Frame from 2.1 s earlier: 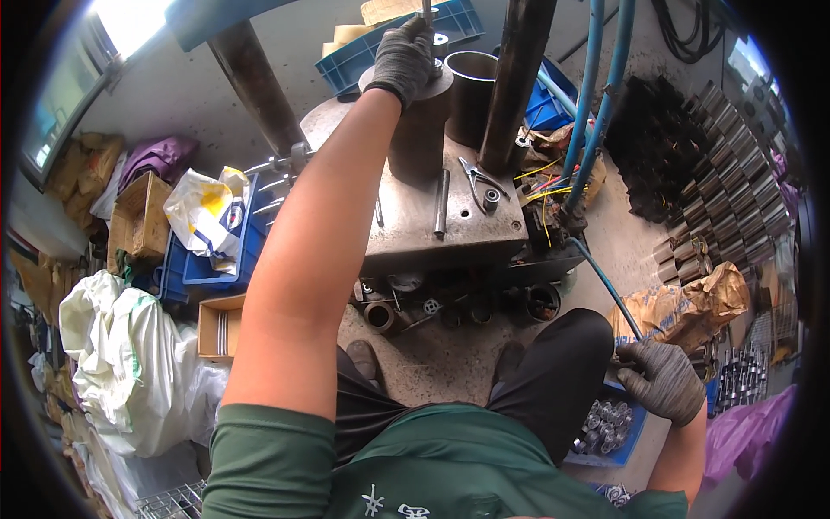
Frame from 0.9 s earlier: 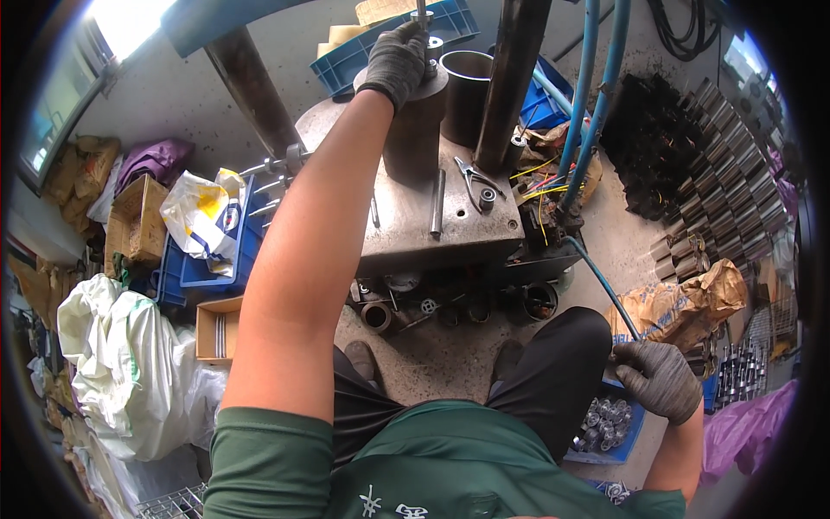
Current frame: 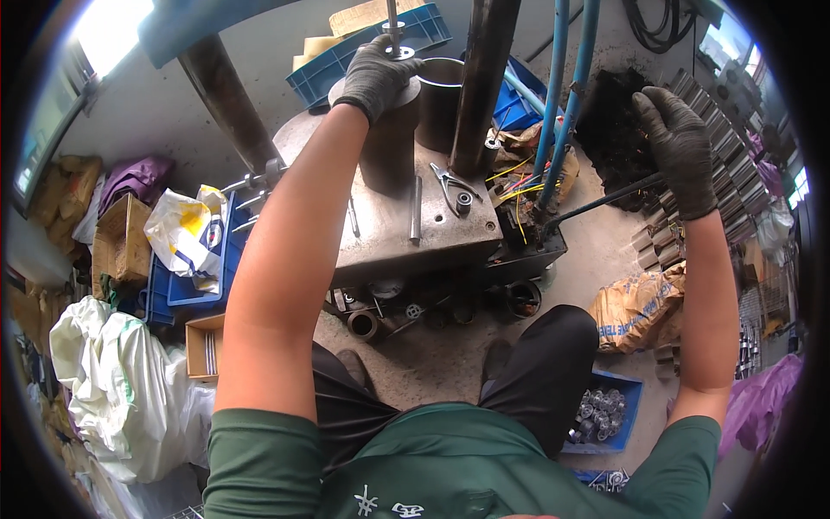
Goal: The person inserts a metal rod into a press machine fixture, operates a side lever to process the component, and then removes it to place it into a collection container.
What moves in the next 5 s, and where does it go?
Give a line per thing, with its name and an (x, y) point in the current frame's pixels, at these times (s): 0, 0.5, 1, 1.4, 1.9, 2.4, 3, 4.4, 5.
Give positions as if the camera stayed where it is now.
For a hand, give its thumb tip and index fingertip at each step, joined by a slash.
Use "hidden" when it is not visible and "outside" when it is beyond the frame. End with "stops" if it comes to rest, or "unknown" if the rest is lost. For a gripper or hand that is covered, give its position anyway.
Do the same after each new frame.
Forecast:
blue press lever with ball knob: (610, 197) (612, 220) (613, 283) stops
metal shaft with rotor: (396, 47) (457, 199) (489, 367) (637, 381) hidden hidden hidden hidden hidden
metal shaft with rotor: hidden (296, 274) (296, 274) (296, 274) (296, 274) (296, 274) (294, 269) (389, 252) (392, 35)
left hand: (415, 61)/(400, 44) (470, 203)/(470, 164) (483, 388)/(507, 350) (444, 321)/(448, 294) (432, 302)/(442, 292) (317, 266)/(326, 275) (301, 246)/(311, 248) (418, 269)/(405, 234) (403, 57)/(391, 37)
right hand: (637, 100)/(642, 92) (649, 153)/(653, 126) (504, 357)/(483, 350) (637, 387)/(637, 374) (660, 485)/(666, 483) (575, 364)/(571, 337) (476, 207)/(478, 193) (441, 281)/(454, 278) (414, 309)/(408, 300)

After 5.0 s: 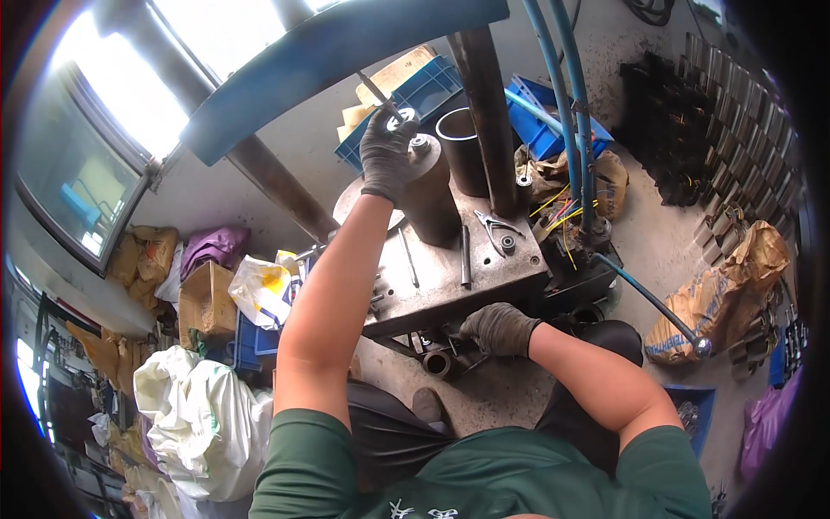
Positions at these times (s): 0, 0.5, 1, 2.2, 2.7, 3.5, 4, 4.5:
blue press lever with ball knob: (652, 297) (652, 297) (652, 297) (633, 300) (637, 299) (637, 295) (640, 294) (643, 222)
metal shaft with rotor: (396, 114) (408, 121) stops
left hand: (418, 125)/(403, 107) (424, 125)/(406, 105) (432, 122)/(416, 98) (434, 119)/(418, 100) (435, 118)/(418, 101) (433, 119)/(418, 102) (435, 119)/(423, 108) (434, 118)/(426, 111)
right hand: (473, 346)/(468, 338) (483, 365)/(463, 354) (555, 394)/(550, 369) (645, 388)/(653, 385) (648, 389)/(650, 370) (650, 368)/(649, 351) (654, 371)/(651, 353) (656, 123)/(654, 102)

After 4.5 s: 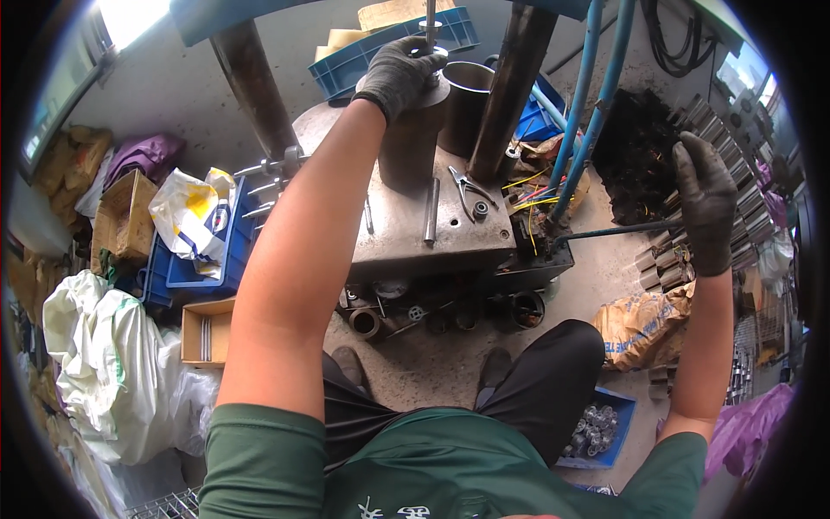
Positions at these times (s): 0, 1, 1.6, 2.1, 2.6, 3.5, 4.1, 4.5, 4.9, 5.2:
blue press lever with ball knob: (622, 230) (634, 308) stops
metal shaft with rotor: (431, 48) (527, 383) (653, 399) hidden hidden hidden hidden hidden hidden hidden
metal shaft with rotor: (276, 165) (276, 165) (276, 165) (276, 165) (276, 165) (273, 186) (362, 228) (380, 213) (368, 215) (347, 205)
left hand: (449, 58)/(438, 49) (503, 369)/(535, 344) (321, 191)/(333, 179) (252, 191)/(244, 186) (279, 186)/(292, 179) (291, 165)/(302, 158) (407, 215)/(407, 215) (417, 213)/(408, 208) (412, 202)/(407, 213) (382, 190)/(389, 202)
right hand: (680, 152)/(682, 135) (524, 400)/(566, 339) (656, 380)/(657, 371) (629, 516)/(644, 506) (661, 482)/(668, 475) (484, 218)/(489, 206) (495, 214)/(504, 211) (501, 170)/(504, 167) (437, 78)/(443, 69) (444, 96)/(452, 82)

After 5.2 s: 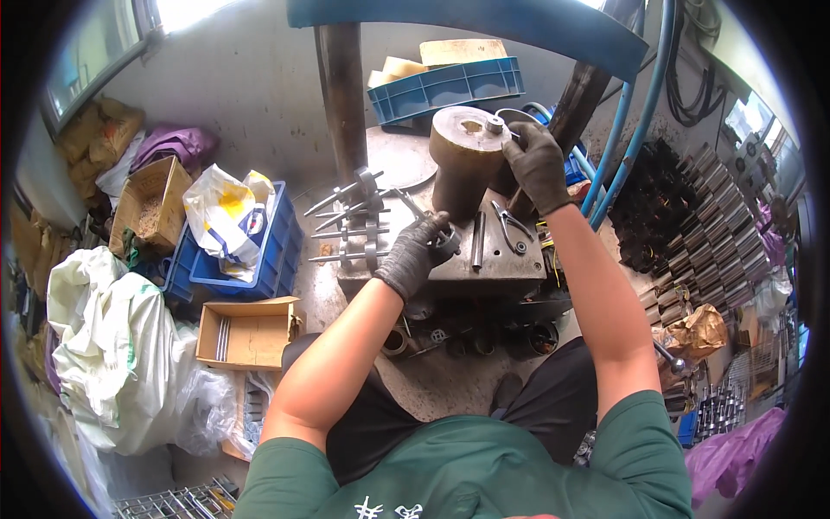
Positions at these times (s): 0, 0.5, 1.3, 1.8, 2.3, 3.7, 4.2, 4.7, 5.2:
blue press lever with ball knob: (661, 350) (661, 350) (661, 350) (661, 350) (626, 314) (614, 325) (641, 281) (613, 321) (613, 325)
metal shaft with rotor: (431, 224) (454, 106) (480, 95) (484, 98) (490, 95) stops
left hand: (442, 217)/(445, 228) (476, 127)/(460, 93) (498, 106)/(490, 82) (500, 110)/(492, 82) (509, 109)/(497, 82) (507, 106)/(499, 94) stops
right hand: (505, 141)/(511, 130) (462, 341)/(469, 333) (469, 359)/(470, 349) (521, 374)/(520, 353) (636, 368)/(638, 348) (621, 395)/(621, 381) (693, 240)/(696, 221) (627, 388)/(627, 369) (621, 398)/(620, 389)

